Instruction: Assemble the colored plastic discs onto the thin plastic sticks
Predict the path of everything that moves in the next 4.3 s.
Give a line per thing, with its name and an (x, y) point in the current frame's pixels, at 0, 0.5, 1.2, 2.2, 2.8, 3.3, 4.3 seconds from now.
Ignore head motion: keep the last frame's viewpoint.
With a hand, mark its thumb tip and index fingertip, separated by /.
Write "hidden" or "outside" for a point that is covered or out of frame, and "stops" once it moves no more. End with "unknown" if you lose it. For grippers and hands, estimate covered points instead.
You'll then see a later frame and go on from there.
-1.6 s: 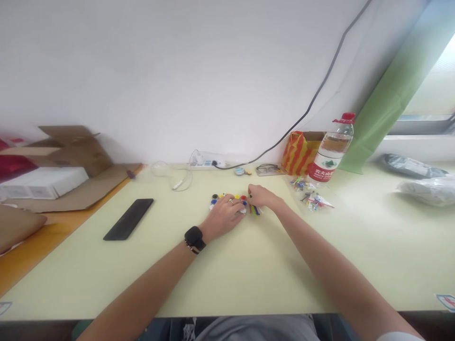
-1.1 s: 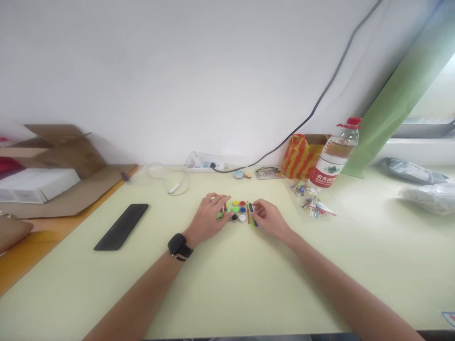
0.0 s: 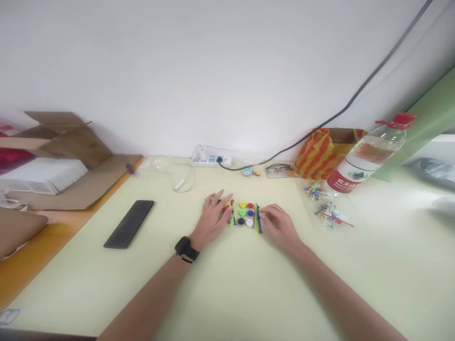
bunch of colored plastic sticks: (257, 219) (258, 222) hidden (246, 227) stops
cluster of colored plastic discs: (246, 214) (246, 214) (237, 213) (234, 223) stops
small clear plastic bag: (332, 216) (332, 216) (332, 216) hidden (307, 217) (299, 214) (284, 202)
left hand: (229, 208)/(233, 195) (236, 216)/(240, 203) (233, 217)/(239, 202) (230, 224)/(229, 196) (251, 228)/(251, 216) (248, 196)/(251, 186) (246, 208)/(244, 200)
right hand: (263, 214)/(258, 213) (258, 218)/(252, 209) (239, 219)/(239, 200) unknown

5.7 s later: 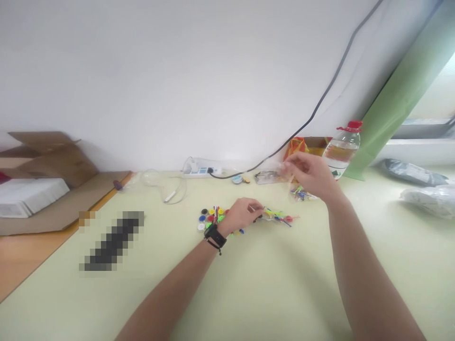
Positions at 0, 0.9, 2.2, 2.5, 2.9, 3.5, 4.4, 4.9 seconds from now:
black plastic stick: hidden hidden hidden (257, 210) (253, 203) (240, 197) (249, 194) (255, 197)
black plastic disc: hidden hidden hidden hidden (248, 203) (234, 195) (248, 196) (249, 202)
left hand: (265, 211)/(265, 213) (261, 220)/(269, 220) (261, 216)/(267, 217) (259, 215)/(264, 208) (254, 207)/(258, 204) (244, 193)/(239, 193) (252, 190)/(247, 190) (252, 206)/(251, 203)
right hand: (287, 166)/(287, 168) (266, 175)/(265, 165) (260, 177)/(256, 167) (260, 199)/(257, 202) (269, 217)/(269, 216) (268, 226)/(267, 220) (250, 194)/(250, 192) (260, 202)/(253, 201)

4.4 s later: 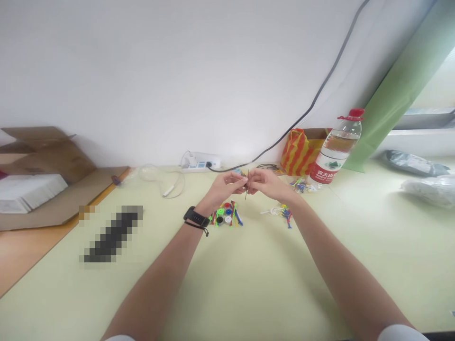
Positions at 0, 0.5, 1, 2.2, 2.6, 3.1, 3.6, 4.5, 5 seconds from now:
black plastic stick: (247, 186) (254, 190) (259, 199) stops
black plastic disc: (246, 188) (247, 194) (246, 201) stops
white plastic stick: (269, 212) (269, 212) (269, 212) (252, 176) (256, 175) (257, 195) (259, 196) (262, 198) (262, 198)
white plastic disc: (274, 211) (274, 211) (274, 211) (251, 182) (254, 194) (253, 202) stops
left hand: (250, 182)/(245, 182) (251, 199)/(249, 196) (245, 201)/(248, 197) (252, 184)/(255, 180) (258, 195)/(253, 198) (254, 206)/(257, 205) (235, 196)/(236, 196) (220, 187)/(221, 189) (217, 190)/(218, 187)
right hand: (248, 186)/(248, 184) (259, 194)/(252, 193) (269, 211)/(269, 206) (254, 183)/(251, 180) (260, 182)/(252, 180) (264, 198)/(255, 192) (252, 200)/(253, 200) (219, 212)/(220, 197) (220, 209)/(220, 195)

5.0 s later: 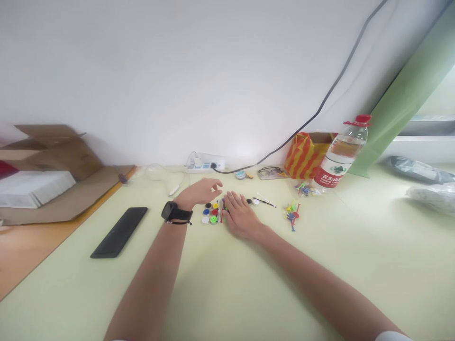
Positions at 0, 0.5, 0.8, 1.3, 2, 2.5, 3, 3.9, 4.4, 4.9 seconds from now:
bunch of colored plastic sticks: (248, 218) (248, 218) (248, 218) (243, 214) stops
blue plastic stick: (292, 223) (292, 223) (292, 223) (292, 223) (292, 223) (292, 223) (292, 223) (293, 224) (288, 196) (258, 191)
blue plastic disc: (291, 217) (291, 217) (291, 217) (291, 217) (291, 217) (291, 217) (291, 217) (290, 217) (284, 190) (266, 190)
left hand: (222, 191)/(223, 188) (220, 218)/(218, 201) (222, 210)/(222, 195) (220, 208)/(216, 191) (219, 214)/(211, 193) (221, 215)/(214, 194) (228, 218)/(231, 198) (258, 210)/(259, 197) (253, 191)/(258, 181) (259, 193)/(259, 192)
right hand: (225, 210)/(225, 196) (274, 204)/(271, 193) (268, 216)/(260, 202) (241, 222)/(235, 207) (238, 213)/(238, 198) (246, 216)/(244, 210) (245, 222)/(243, 210) (293, 215)/(295, 217) (283, 190)/(288, 190) (252, 189)/(256, 185)

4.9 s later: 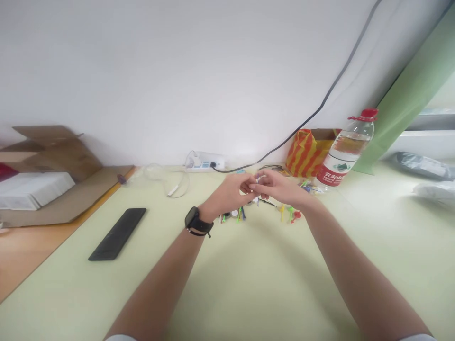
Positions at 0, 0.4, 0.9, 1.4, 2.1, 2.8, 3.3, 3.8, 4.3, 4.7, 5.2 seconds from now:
blue plastic stick: (257, 192) (254, 190) (257, 184) (264, 200) (267, 201) (270, 204) stops
blue plastic disc: (266, 190) (251, 191) (253, 196) (254, 209) (248, 202) stops
yellow plastic stick: (282, 213) (282, 213) (282, 213) (282, 213) (282, 213) (289, 194) (259, 185) (262, 186) (265, 195) (272, 199) (272, 199)
yellow plastic disc: (282, 209) (282, 209) (282, 209) (282, 209) (282, 209) (265, 195) (258, 188) (259, 190) (258, 200) (257, 205) (256, 205)
green plastic stick: (290, 215) (290, 215) (290, 215) (290, 215) (290, 215) (290, 215) (290, 215) (290, 215) (293, 211) (294, 210) (265, 182)
left hand: (259, 193)/(259, 192) (258, 197)/(257, 193) (258, 200)/(255, 200) (255, 213)/(258, 212) (250, 206)/(251, 202) (252, 198)/(253, 192) (259, 191)/(263, 185) (260, 193)/(263, 189) (261, 212)/(262, 214) (257, 209)/(260, 209) (264, 197)/(266, 182)
right hand: (252, 190)/(256, 185) (255, 194)/(255, 190) (258, 189)/(254, 191) (263, 198)/(260, 192) (269, 197)/(267, 195) (286, 196)/(292, 195) (254, 190)/(256, 181) (261, 191)/(260, 189) (271, 198)/(263, 190) (293, 209)/(302, 206) (264, 188)/(276, 187)

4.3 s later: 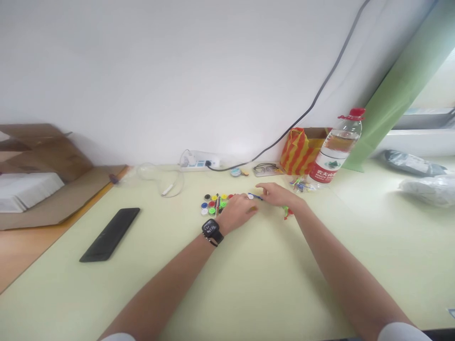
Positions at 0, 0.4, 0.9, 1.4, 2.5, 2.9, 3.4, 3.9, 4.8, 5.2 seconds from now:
green plastic stick: (286, 207) (287, 206) (258, 179) (255, 181) (265, 186) (261, 193) (266, 200) (266, 200) (266, 200) hidden
green plastic disc: hidden hidden hidden (255, 180) (253, 214) (250, 213) (246, 211) stops
red plastic stick: (291, 213) (291, 213) (291, 213) (291, 213) (291, 213) (291, 213) (291, 213) (299, 211) (252, 188) (258, 192)
red plastic disc: (292, 211) (292, 211) (292, 211) (292, 211) (292, 211) (292, 211) (292, 211) (296, 210) (250, 193) (252, 212)
left hand: (255, 209)/(256, 212) (252, 206)/(255, 207) (258, 194)/(260, 180) (252, 184)/(254, 180) (255, 220)/(255, 218) (251, 219)/(250, 207) (245, 212)/(246, 201) (245, 205)/(245, 197) (251, 197)/(249, 197) (252, 217)/(253, 217)
right hand: (265, 195)/(258, 188) (286, 206)/(295, 203) (258, 186)/(269, 184) (254, 170)/(256, 180) (265, 189)/(258, 186) (259, 198)/(258, 193) (272, 199)/(268, 197) (295, 213)/(293, 209) (255, 188)/(249, 188) (259, 196)/(253, 189)

